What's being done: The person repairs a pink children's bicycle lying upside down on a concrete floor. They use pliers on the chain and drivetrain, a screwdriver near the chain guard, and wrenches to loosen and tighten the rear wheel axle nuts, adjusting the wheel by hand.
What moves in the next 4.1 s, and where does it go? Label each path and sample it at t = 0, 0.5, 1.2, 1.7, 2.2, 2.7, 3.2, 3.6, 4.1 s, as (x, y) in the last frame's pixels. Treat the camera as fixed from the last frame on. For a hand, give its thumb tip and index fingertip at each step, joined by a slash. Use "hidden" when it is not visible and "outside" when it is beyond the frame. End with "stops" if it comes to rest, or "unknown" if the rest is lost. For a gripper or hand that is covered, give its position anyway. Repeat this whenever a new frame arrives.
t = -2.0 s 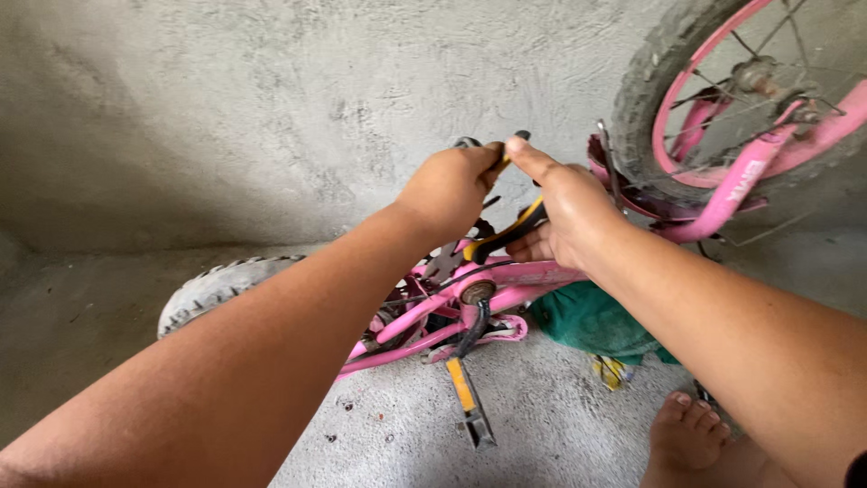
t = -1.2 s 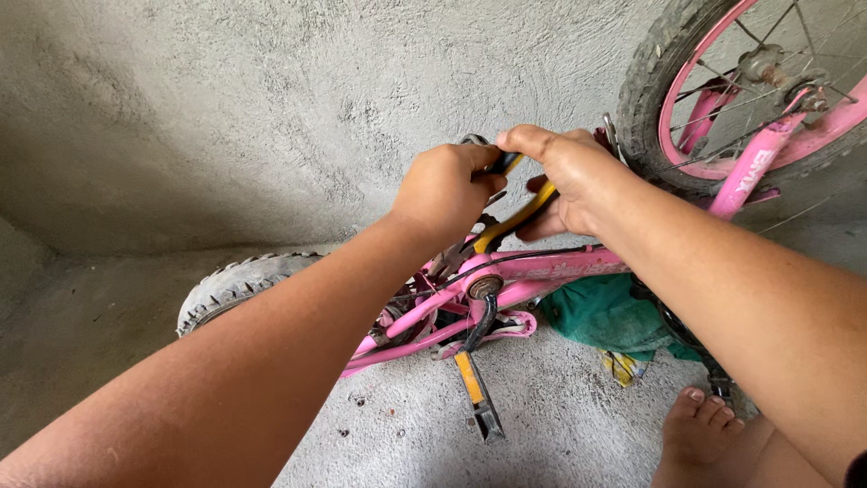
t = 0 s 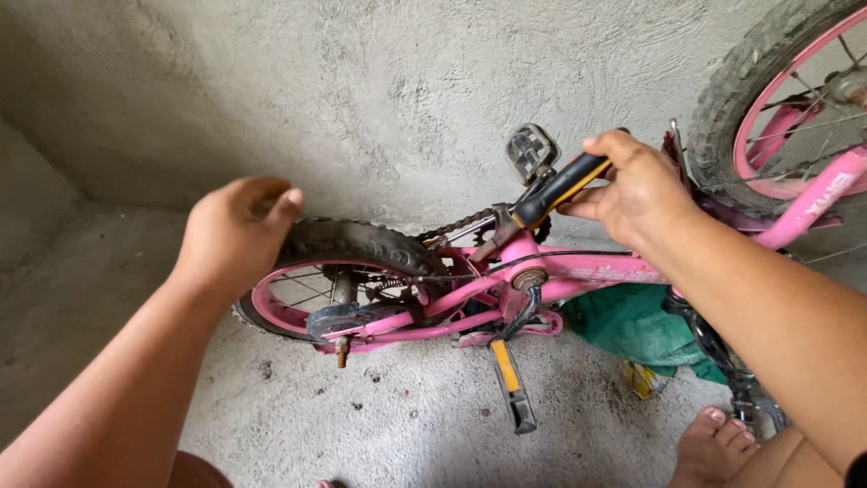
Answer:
yellow and black pliers: (542, 202) (549, 208) (549, 204) (556, 204) (555, 209) (558, 212) (559, 214) (556, 209) (575, 146)
orange-handled screwdriver: (461, 233) (461, 233) (461, 233) (461, 233) (475, 216) (450, 191) (423, 137) (360, 165) (319, 207)
left hand: (301, 195)/(287, 186) (324, 213)/(312, 217) (316, 211)/(302, 217) (352, 206)/(338, 188) (456, 224)/(465, 220) (458, 190)/(449, 191) (412, 59)/(413, 50) (329, 106)/(340, 96) (290, 144)/(300, 132)
right hand: (590, 139)/(591, 146) (570, 170)/(570, 161) (585, 188)/(600, 119) (594, 190)/(594, 128) (586, 199)/(585, 147) (591, 185)/(579, 182) (596, 194)/(588, 184) (591, 184)/(584, 185) (627, 123)/(615, 59)

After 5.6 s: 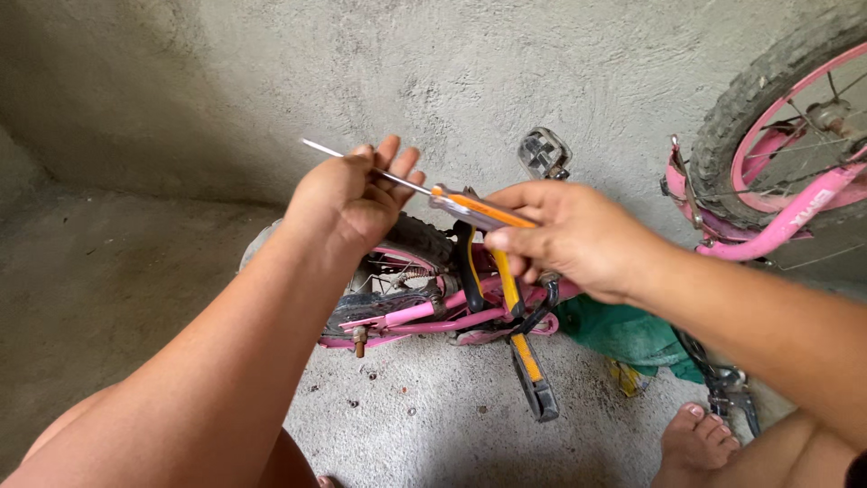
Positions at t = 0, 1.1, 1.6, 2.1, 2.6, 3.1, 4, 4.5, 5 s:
yellow and black pliers: (485, 260) (485, 260) (485, 260) (485, 260) (465, 250) (430, 252) (457, 253) (466, 256) (467, 254)
orange-handled screwdriver: (440, 198) (507, 200) (609, 188) (690, 175) (626, 197) (573, 195) (714, 152) (649, 145) (657, 144)
left hand: (357, 151)/(374, 149) (325, 155)/(351, 157) (423, 210)/(450, 204) (495, 307)/(471, 336) (468, 262)/(477, 273) (424, 291)/(431, 306) (456, 292)/(459, 308) (476, 297)/(477, 307) (475, 287)/(477, 299)
right hand: (494, 237)/(479, 217) (604, 206)/(573, 199) (694, 152)/(680, 170) (766, 117)/(778, 111) (672, 148)/(678, 135) (594, 167)/(603, 151) (797, 90)/(795, 83) (663, 142)/(679, 121) (698, 125)/(727, 100)

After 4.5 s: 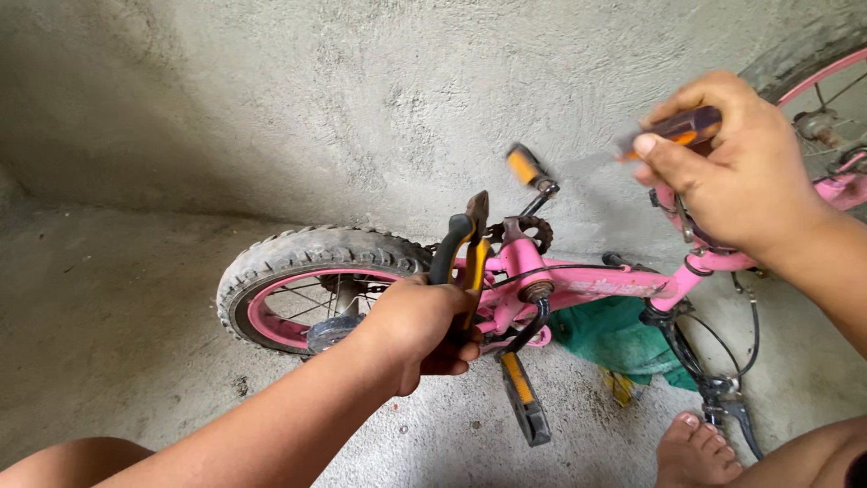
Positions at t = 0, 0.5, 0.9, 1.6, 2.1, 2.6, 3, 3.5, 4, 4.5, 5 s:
yellow and black pliers: (463, 255) (465, 253) (469, 256) (471, 267) (477, 276) (485, 278) (478, 275) stops
orange-handled screwdriver: (637, 145) (646, 144) (653, 133) (647, 173) (601, 288) (714, 214) (744, 265) (712, 279) (704, 287) (713, 297) (721, 287)
pink children's bicycle: (591, 281) (591, 281) (591, 281) (591, 281) (591, 281) (591, 281) (591, 281) (575, 281) stops
left hand: (471, 296)/(472, 305) (470, 286)/(472, 298) (468, 295)/(469, 303) (478, 297)/(486, 313) (470, 289)/(481, 306) (475, 281)/(483, 301) (408, 296)/(401, 331) (353, 287)/(326, 299) (334, 287)/(318, 290) (320, 262)/(314, 259) (303, 260)/(293, 245)
right hand: (649, 142)/(664, 123) (684, 126)/(710, 103) (691, 111)/(721, 90) (659, 171)/(673, 150) (598, 320)/(588, 289) (779, 171)/(775, 173) (854, 214)/(829, 223) (718, 230)/(735, 232) (709, 241)/(742, 243) (708, 246)/(738, 248) (707, 237)/(738, 236)

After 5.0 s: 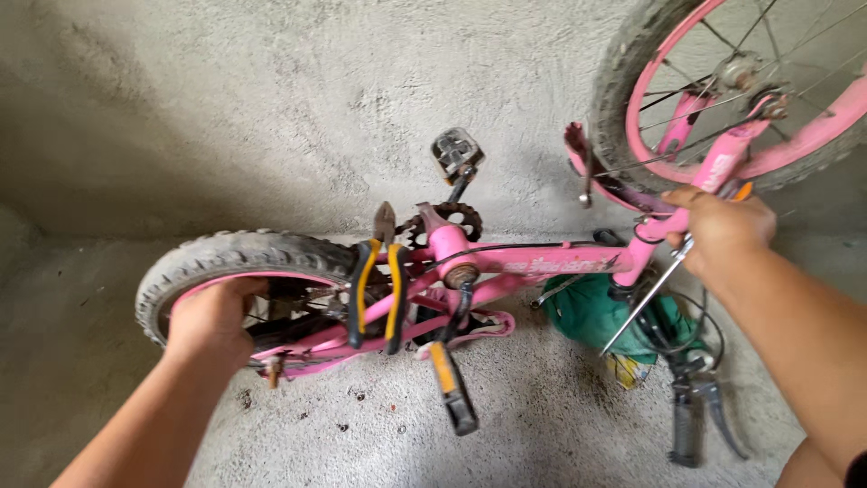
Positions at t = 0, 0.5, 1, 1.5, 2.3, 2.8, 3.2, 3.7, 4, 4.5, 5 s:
yellow and black pliers: (381, 271) (381, 271) (381, 271) (393, 274) (374, 290) (363, 284) (346, 275) (356, 275) (368, 277) (361, 275) (341, 220)
orange-handled screwdriver: (688, 247) (662, 241) (667, 244) (696, 250) (702, 251) (698, 245) (700, 252) (711, 256) (719, 250) (751, 226) (771, 199)
pink children's bicycle: (526, 260) (502, 264) (510, 264) (497, 264) (503, 268) (501, 269) (493, 267) (496, 271) (491, 267) stops
left hand: (260, 277)/(250, 263) (207, 308)/(198, 294) (244, 301)/(235, 306) (422, 289)/(381, 271) (452, 342)/(397, 287) (405, 343)/(395, 273) (385, 309)/(388, 273) (422, 339)/(380, 277) (397, 292)/(362, 250) (337, 218)/(333, 225) (302, 187)/(302, 197)
right hand: (668, 197)/(700, 191) (631, 192)/(652, 186) (631, 188)/(645, 191) (643, 195)/(651, 193) (622, 203)/(651, 195) (635, 196)/(652, 188) (638, 204)/(652, 195) (643, 205)/(662, 204) (654, 196)/(664, 197) (708, 163)/(710, 170) (744, 131)/(745, 157)

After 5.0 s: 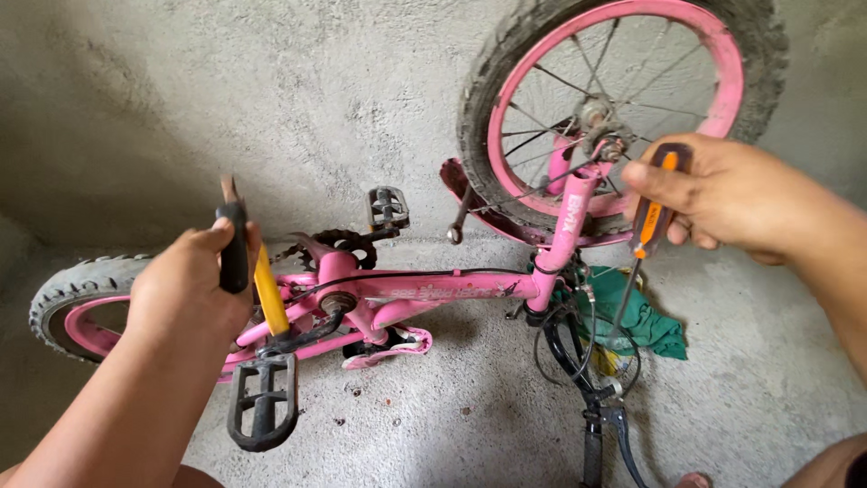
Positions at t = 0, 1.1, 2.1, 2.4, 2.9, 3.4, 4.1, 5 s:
yellow and black pliers: (247, 251) (210, 194) (245, 177) (240, 171) (209, 168) (240, 115) (300, 259) (291, 268)
orange-handled screwdriver: (643, 244) (336, 265) (341, 272) (340, 269) (302, 273) stops
left hand: (218, 220)/(225, 228) (170, 184)/(144, 180) (209, 184)/(173, 181) (204, 178)/(173, 178) (172, 176)/(134, 178) (131, 155)/(159, 152) (305, 268)/(315, 276) (345, 277)/(317, 264)
right hand: (629, 174)/(642, 198) (381, 264)/(375, 247) (395, 292)/(405, 234) (403, 281)/(397, 242) (363, 278)/(358, 258) (320, 207)/(328, 189) (332, 257)/(339, 250) (456, 193)/(440, 192)

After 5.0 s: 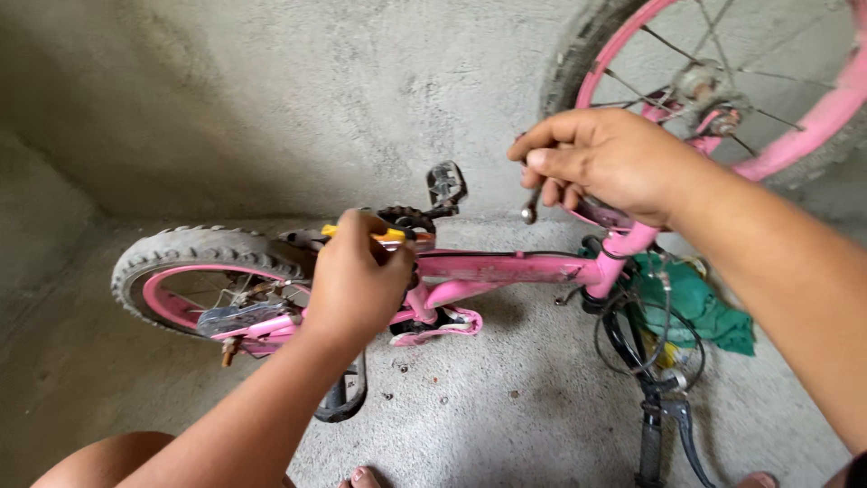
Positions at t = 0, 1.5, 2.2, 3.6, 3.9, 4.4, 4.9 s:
yellow and black pliers: (349, 237) (330, 231) stops
dull metal wrench: (536, 190) (512, 169) (517, 180) (502, 203) stops
left hand: (409, 247)/(380, 234) (507, 185)/(509, 212) (516, 201)/(510, 216) (493, 298)/(506, 259) (486, 309)/(503, 264) (491, 337)/(499, 267) (552, 342)/(534, 297)
right hand: (533, 159)/(513, 160) (751, 122)/(698, 161) (648, 197)/(662, 153) (515, 319)/(520, 318) (524, 349)/(523, 350) (504, 344)/(489, 343) (761, 212)/(709, 207)

